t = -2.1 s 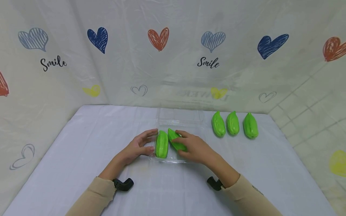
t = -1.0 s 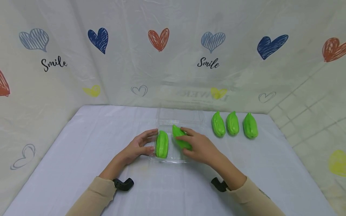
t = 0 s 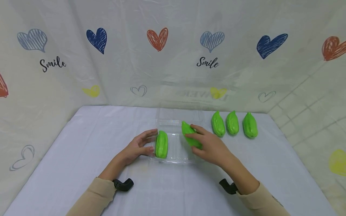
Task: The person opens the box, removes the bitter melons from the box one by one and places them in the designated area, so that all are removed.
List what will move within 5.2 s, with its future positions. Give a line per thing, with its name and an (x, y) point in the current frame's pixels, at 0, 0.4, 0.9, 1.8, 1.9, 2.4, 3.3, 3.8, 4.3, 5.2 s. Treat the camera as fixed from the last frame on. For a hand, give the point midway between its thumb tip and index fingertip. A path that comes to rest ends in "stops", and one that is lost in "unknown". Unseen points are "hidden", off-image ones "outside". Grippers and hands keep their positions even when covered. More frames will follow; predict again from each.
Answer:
green bitter melon: (191, 134) (196, 134) (205, 133) (219, 136) (221, 137) (227, 139) (231, 140) (233, 141) (233, 143) (232, 145)
right hand: (197, 143) (202, 142) (210, 141) (224, 142) (225, 142) (231, 144) (235, 145) (237, 146) (237, 148) (237, 149)

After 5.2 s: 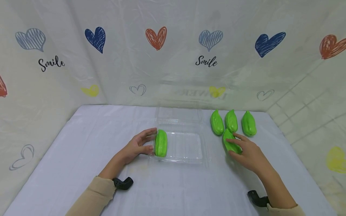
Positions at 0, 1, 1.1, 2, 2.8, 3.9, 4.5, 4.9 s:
right hand: (236, 147) (236, 145) (234, 143) (217, 139) (203, 138) (185, 141) (174, 146) (168, 150)

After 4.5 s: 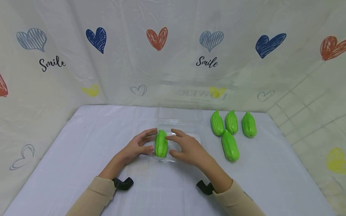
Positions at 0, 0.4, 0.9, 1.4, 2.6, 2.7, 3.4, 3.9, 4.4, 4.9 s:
green bitter melon: (161, 144) (161, 144) (164, 144) (167, 143) (169, 141) (170, 140) (174, 138) (178, 136) (183, 135) (187, 134)
right hand: (175, 146) (168, 150) (171, 149) (171, 147) (174, 148) (174, 148) (179, 146) (183, 144) (187, 142) (192, 142)

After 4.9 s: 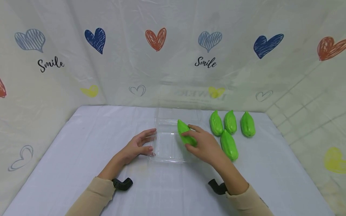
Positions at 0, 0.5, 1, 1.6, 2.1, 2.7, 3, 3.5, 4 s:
green bitter melon: (187, 134) (193, 133) (199, 132) (211, 132) (222, 132) (235, 132) (239, 134) (246, 136) hidden
right hand: (191, 142) (197, 141) (203, 140) (216, 139) (228, 138) (239, 138) (244, 140) (250, 141) unknown

